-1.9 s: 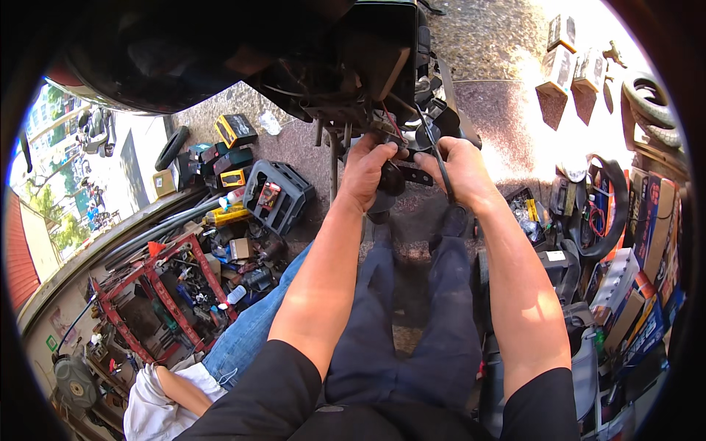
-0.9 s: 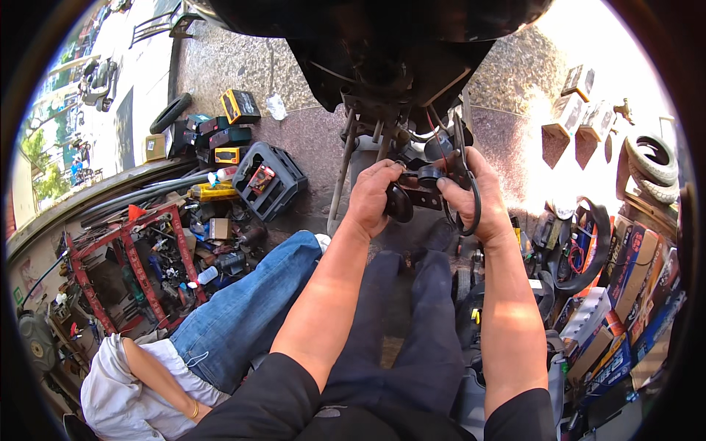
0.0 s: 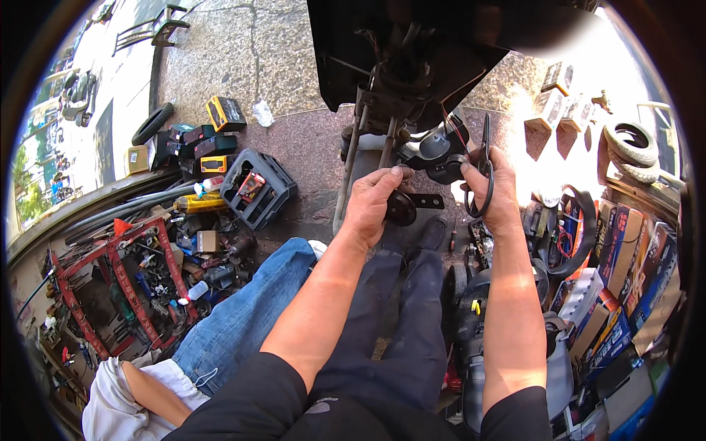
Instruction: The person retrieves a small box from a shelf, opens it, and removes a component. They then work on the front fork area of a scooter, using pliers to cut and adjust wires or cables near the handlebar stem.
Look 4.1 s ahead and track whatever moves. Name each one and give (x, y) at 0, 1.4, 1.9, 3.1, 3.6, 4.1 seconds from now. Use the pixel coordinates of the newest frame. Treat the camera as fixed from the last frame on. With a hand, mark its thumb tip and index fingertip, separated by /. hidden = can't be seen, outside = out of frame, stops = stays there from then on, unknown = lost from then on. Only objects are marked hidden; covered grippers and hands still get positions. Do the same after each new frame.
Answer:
black scissors: (484, 169) (448, 203) (456, 184) (476, 188) (475, 193) (485, 201)
black disc horn with metal bracket: (402, 207) (429, 215) (439, 193) (445, 198) (445, 202) (448, 211)
left hand: (398, 168)/(410, 174) (435, 200)/(433, 199) (443, 178)/(441, 176) (451, 183)/(450, 182) (453, 190)/(452, 187) (460, 197)/(460, 196)
right hand: (462, 164)/(469, 159) (440, 203)/(444, 198) (451, 179)/(458, 177) (459, 189)/(463, 188) (459, 193)/(463, 191) (466, 201)/(472, 199)

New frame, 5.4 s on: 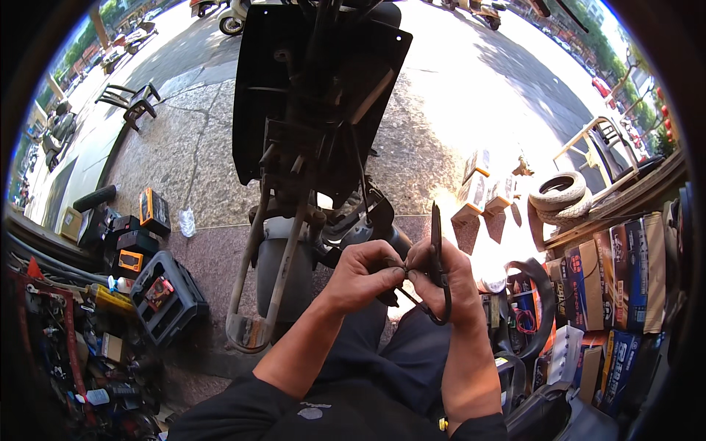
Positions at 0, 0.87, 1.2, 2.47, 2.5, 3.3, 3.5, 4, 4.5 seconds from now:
black scissors: (438, 262) (433, 266) (425, 264) (422, 300) (422, 300) (431, 300) (433, 300) (429, 300) (426, 297)
black disc horn with metal bracket: (390, 294) (394, 295) (399, 295) (399, 294) (399, 295) (413, 292) (411, 291) (403, 290) (402, 300)
left hand: (403, 270)/(398, 270) (406, 264)/(403, 263) (408, 268)/(409, 258) (409, 260)/(412, 252) (409, 260)/(413, 253) (421, 269)/(419, 266) (422, 268)/(422, 267) (417, 262)/(417, 260) (419, 263)/(416, 259)
right hand: (410, 274)/(417, 265) (414, 268)/(414, 260) (417, 267)/(421, 259) (404, 308)/(409, 299) (405, 306)/(408, 295) (421, 300)/(432, 297) (423, 298)/(434, 297) (417, 296)/(426, 297) (417, 296)/(425, 296)

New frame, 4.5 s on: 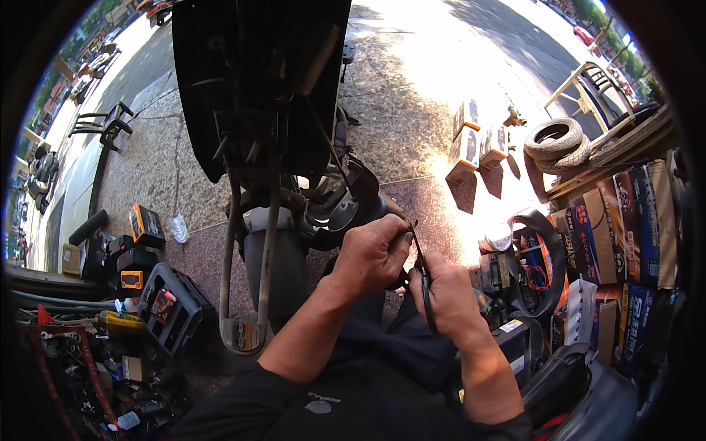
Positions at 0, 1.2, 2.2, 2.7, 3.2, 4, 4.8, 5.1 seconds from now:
black scissors: (424, 271) (438, 283) (440, 282) (435, 281) (439, 275) (427, 284) (442, 256) (426, 262)
black disc horn with metal bracket: (396, 279) (395, 285) (405, 287) (397, 283) (392, 284) (392, 295) (400, 293) (392, 298)
left hand: (409, 235)/(405, 231) (427, 243)/(419, 239) (419, 240)/(417, 236) (414, 244)/(416, 240) (411, 242)/(410, 239) (415, 252)/(411, 251) (422, 257)/(415, 248) (420, 265)/(415, 253)
right hand: (413, 271)/(423, 270) (421, 278)/(427, 281) (423, 288)/(425, 288) (419, 286)/(424, 282) (425, 277)/(429, 282) (411, 284)/(417, 287) (436, 254)/(435, 234) (430, 260)/(421, 237)

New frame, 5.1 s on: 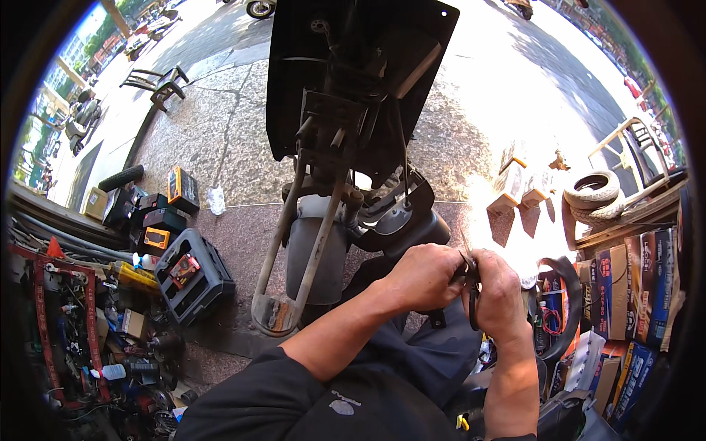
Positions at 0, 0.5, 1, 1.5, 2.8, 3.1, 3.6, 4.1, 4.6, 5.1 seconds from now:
black scissors: (472, 278) (478, 274) (449, 269) (430, 302) stops
black disc horn with metal bracket: (430, 308) (431, 305) (410, 274) (415, 263) (332, 195) (335, 201) (342, 202) (345, 206) stops
left hand: (461, 282)/(459, 270) (453, 267)/(456, 262) (416, 223)/(417, 219) (414, 216)/(410, 211) (347, 150)/(353, 143) (349, 152)/(353, 144) (351, 152)/(353, 144) (353, 155)/(354, 138) stops
right hand: (473, 278)/(471, 254) (467, 280)/(473, 257) (434, 278)/(451, 269) (426, 239)/(426, 226) (375, 147)/(366, 146) (372, 148)/(366, 142) (380, 145)/(379, 139) (376, 141)/(371, 139) (372, 146)/(364, 142) (372, 148)/(362, 144)

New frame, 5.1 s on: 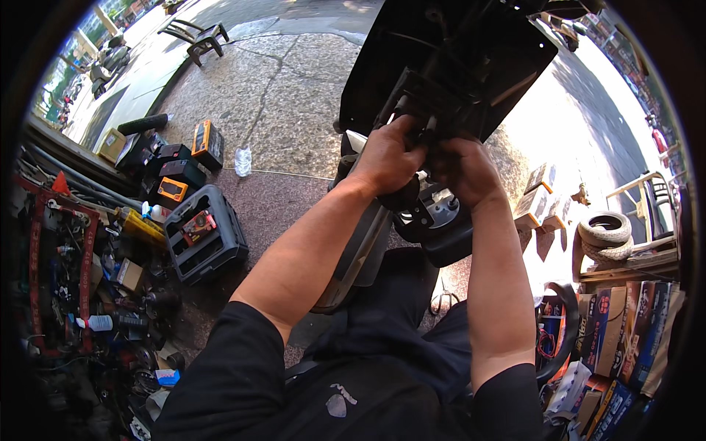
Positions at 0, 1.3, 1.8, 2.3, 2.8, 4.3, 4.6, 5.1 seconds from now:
black disc horn with metal bracket: (402, 194) (404, 193) (399, 196) (383, 199) (395, 185) (416, 210) (423, 199) (409, 185)
left hand: (421, 148)/(422, 127) (426, 142)/(426, 132) (418, 152)/(416, 135) (415, 162)/(419, 138) (426, 151)/(429, 128) (432, 154)/(428, 155) (437, 155)/(433, 164) (420, 142)/(422, 148)
right hand: (443, 142)/(433, 136) (436, 141)/(432, 136) (440, 151)/(440, 142) (427, 174)/(423, 164) (442, 168)/(441, 157) (429, 222)/(425, 212) (444, 187)/(437, 192) (448, 149)/(455, 132)

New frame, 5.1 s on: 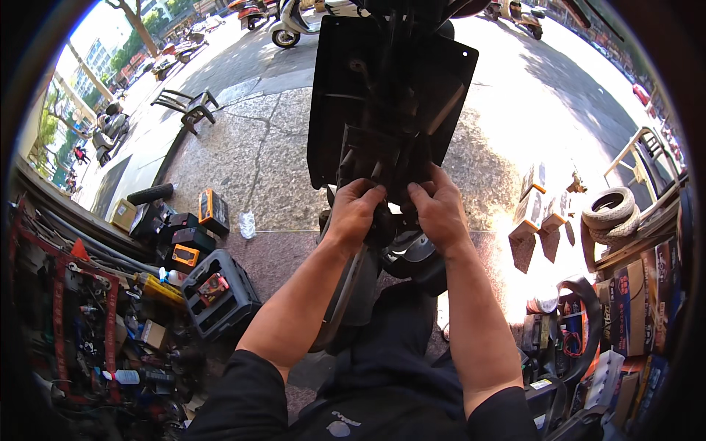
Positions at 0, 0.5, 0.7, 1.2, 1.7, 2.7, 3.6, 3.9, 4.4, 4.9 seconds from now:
black disc horn with metal bracket: (381, 227) (375, 226) (377, 230) (389, 247) (392, 244) (399, 214) (406, 192) (415, 191) (423, 190) (429, 203)
small round black buzzer with red wires: hidden hidden hidden (410, 199) (391, 189) (375, 184) (387, 191) (392, 191) (398, 194) (400, 206)
left hand: (382, 186)/(386, 191) (372, 191)/(376, 191) (380, 195)/(382, 193) (411, 214)/(409, 197) (397, 201)/(394, 187) (379, 192)/(377, 181) (390, 201)/(384, 191) (392, 202)/(387, 193) (397, 211)/(394, 202) (404, 215)/(398, 200)
right hand: (409, 185)/(416, 166) (404, 189)/(415, 171) (413, 175)/(414, 172) (429, 177)/(422, 181) (403, 249)/(399, 242) (391, 215)/(397, 201) (401, 197)/(406, 178) (411, 190)/(421, 171) (418, 184)/(424, 172) (420, 199)/(430, 190)

